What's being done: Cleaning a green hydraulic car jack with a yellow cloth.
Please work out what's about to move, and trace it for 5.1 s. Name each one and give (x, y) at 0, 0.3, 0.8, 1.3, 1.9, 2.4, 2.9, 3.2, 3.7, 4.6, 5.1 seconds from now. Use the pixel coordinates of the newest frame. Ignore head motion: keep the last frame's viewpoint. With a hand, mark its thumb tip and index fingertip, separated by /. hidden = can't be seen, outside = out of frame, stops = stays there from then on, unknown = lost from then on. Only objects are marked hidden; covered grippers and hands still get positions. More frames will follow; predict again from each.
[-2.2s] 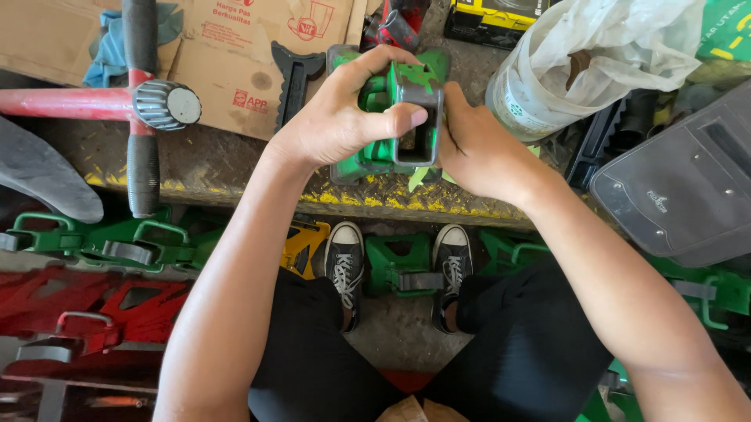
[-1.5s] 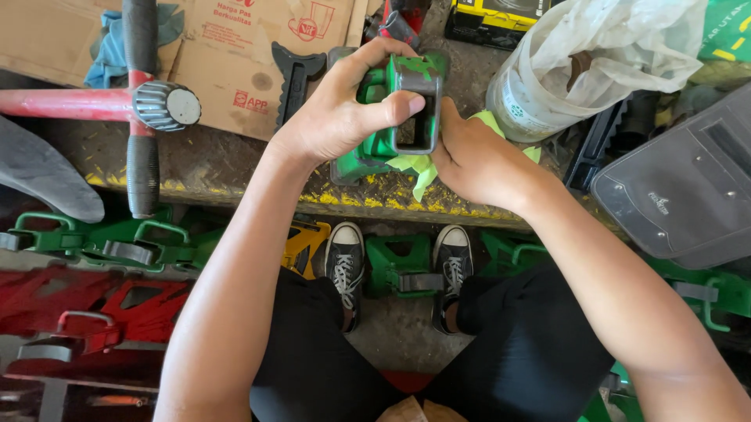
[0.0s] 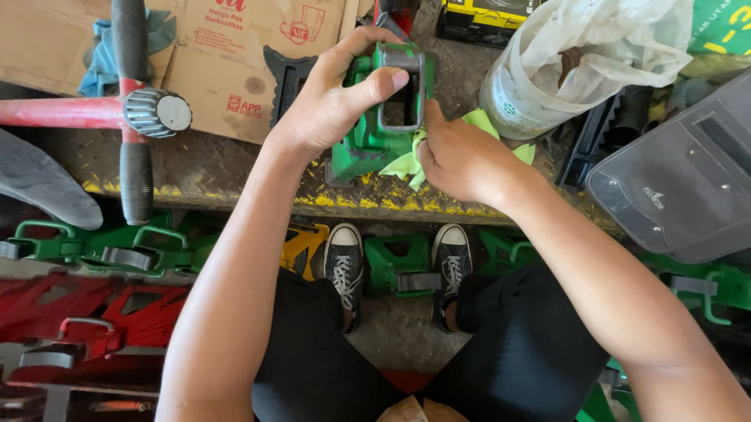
yellow-green cloth: (408, 164) (408, 163) (411, 162) (408, 159) (403, 154) (419, 138) (414, 150) (414, 140) (425, 103) (431, 91) (434, 90)
left hand: (400, 84)/(402, 52) (399, 78)/(400, 49) (396, 72)/(398, 44) (394, 60)/(396, 34) (392, 50)/(394, 27) (395, 57)/(395, 34) (391, 49)/(393, 28) (387, 43)/(391, 29) (388, 43)/(392, 29) (397, 66)/(395, 38) (398, 85)/(397, 48)
right hand: (423, 148)/(434, 118) (421, 144)/(433, 120) (425, 151)/(434, 120) (425, 154)/(435, 115) (415, 154)/(430, 123) (425, 141)/(429, 105) (433, 159)/(435, 149) (417, 152)/(428, 142) (413, 106)/(416, 66) (427, 106)/(422, 72) (429, 110)/(420, 66)

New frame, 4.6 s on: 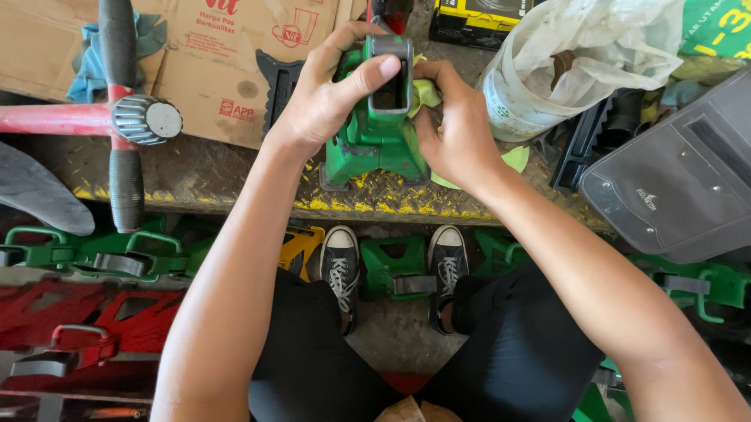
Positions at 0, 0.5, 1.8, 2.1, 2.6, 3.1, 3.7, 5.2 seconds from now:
yellow-green cloth: (425, 94) (428, 93) (423, 103) (423, 101) (424, 93) (417, 87) (414, 83) (431, 95)
left hand: (390, 69)/(388, 41) (391, 89)/(390, 52) (390, 86)/(389, 49) (390, 85)/(389, 51) (390, 92)/(388, 55) (393, 132)/(389, 75) (382, 157)/(389, 97) (383, 132)/(382, 75)
right hand: (421, 108)/(416, 75) (423, 112)/(413, 69) (431, 124)/(417, 55) (433, 121)/(420, 49) (433, 120)/(416, 53) (406, 117)/(409, 55) (395, 123)/(410, 64) (426, 122)/(420, 61)

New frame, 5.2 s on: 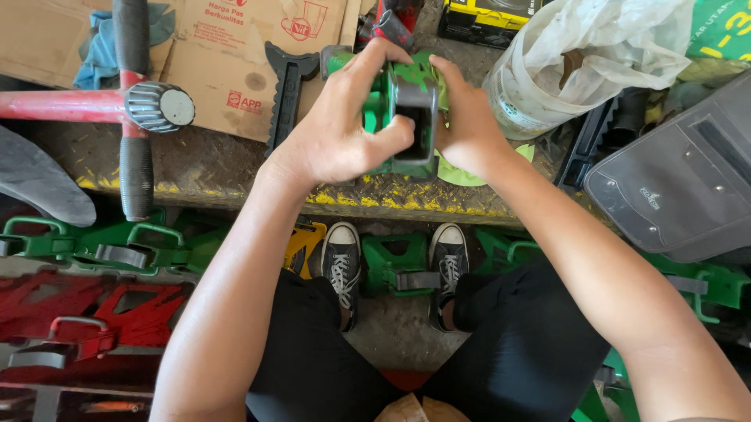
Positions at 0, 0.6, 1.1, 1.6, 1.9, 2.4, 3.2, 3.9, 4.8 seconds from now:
green jack stand: (397, 115) (387, 107) (390, 105) (394, 116) (394, 116) (378, 111) (399, 132) (390, 160) (394, 158)
yellow-green cloth: (442, 91) (429, 112) (434, 120) (435, 45) (398, 46) (351, 38) (378, 97) (373, 184) (355, 211)
left hand: (399, 125)/(400, 68) (401, 61)/(401, 20) (403, 39)/(389, 3) (441, 88)/(426, 42) (397, 53)/(389, 24) (344, 48)/(347, 35) (365, 104)/(379, 105) (376, 215)/(385, 196) (375, 239)/(375, 236)
right hand: (436, 118)/(432, 57) (436, 136)/(431, 83) (435, 140)/(435, 90) (427, 82)/(483, 17) (398, 81)/(434, 6) (377, 91)/(406, 38) (372, 191)/(409, 151) (372, 256)/(393, 224) (363, 266)/(386, 233)

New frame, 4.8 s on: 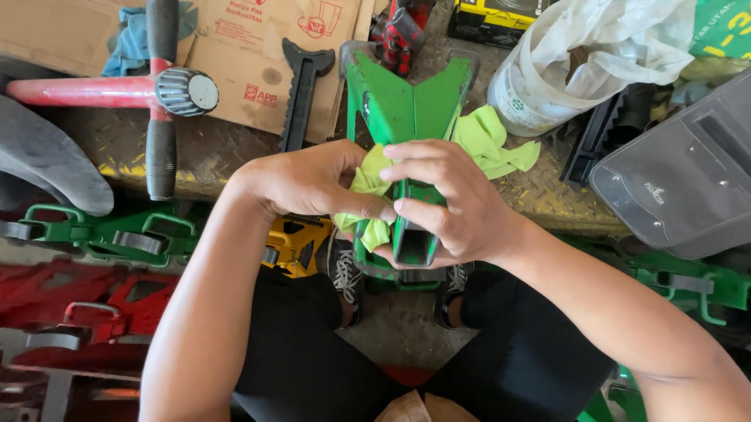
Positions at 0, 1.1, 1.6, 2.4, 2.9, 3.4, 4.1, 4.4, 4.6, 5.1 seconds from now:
yellow-green cloth: (368, 193) (363, 192) (358, 151) (341, 124) (385, 90) (389, 75) (406, 102) stops
left hand: (387, 220)/(387, 220) (381, 223)/(390, 214) (378, 183)/(385, 153) (360, 153)/(366, 135) (385, 92)/(399, 95) (381, 82)/(382, 53) (417, 113)/(422, 96) (420, 123)/(423, 98) (422, 126)/(423, 99) (419, 125)/(420, 94)
right hand: (375, 246)/(399, 208) (382, 237)/(397, 181) (380, 227)/(397, 173) (381, 229)/(399, 176) (382, 224)/(400, 171) (380, 234)/(396, 188) stops

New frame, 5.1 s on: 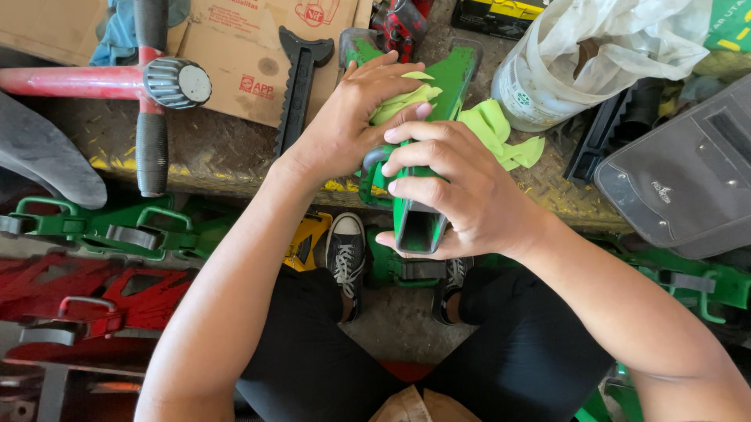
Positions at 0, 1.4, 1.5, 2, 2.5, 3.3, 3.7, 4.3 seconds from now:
left hand: (419, 118)/(421, 86) (412, 101)/(415, 77) (413, 101)/(414, 77) (413, 100)/(412, 76) (412, 101)/(409, 78) (411, 99)/(410, 76) (411, 97)/(410, 76) (405, 91)/(409, 73)
right hand: (380, 236)/(394, 190) (380, 229)/(397, 181) (380, 231)/(397, 179) (381, 231)/(396, 180) (382, 228)/(397, 179) (380, 229)/(397, 181) (380, 229)/(397, 181) (382, 218)/(401, 173)

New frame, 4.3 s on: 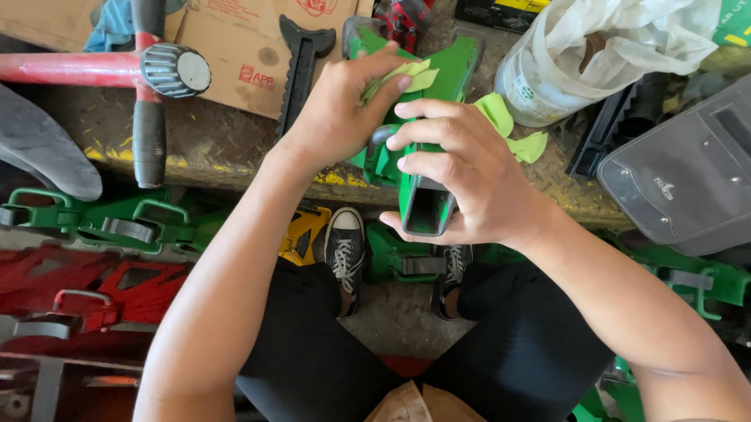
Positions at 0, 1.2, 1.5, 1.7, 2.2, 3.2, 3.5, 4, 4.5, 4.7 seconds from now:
green jack stand: (419, 127) (422, 136) (420, 139) (419, 136) (418, 139) (419, 148) (416, 150) (420, 154) (419, 143) (421, 134)
yellow-green cloth: (406, 80) (429, 101) (411, 125) (405, 128) (405, 158) (415, 120) (449, 131) (439, 134) (440, 112) (444, 109)
left hand: (408, 84)/(413, 65) (404, 86)/(407, 2) (335, 44)/(412, 9) (366, 46)/(445, 52) (387, 98)/(461, 87) (362, 80)/(455, 76) (375, 84)/(450, 76) (398, 76)/(451, 80) (447, 133)/(442, 101) (444, 148)/(445, 77)
right hand: (385, 213)/(405, 167) (387, 212)/(400, 161) (383, 213)/(399, 169) (380, 212)/(397, 160) (394, 239)/(401, 178) (425, 136)/(436, 129) (452, 141)/(457, 117) (449, 169)/(431, 152) (438, 128)/(442, 119) (440, 120)/(444, 114)

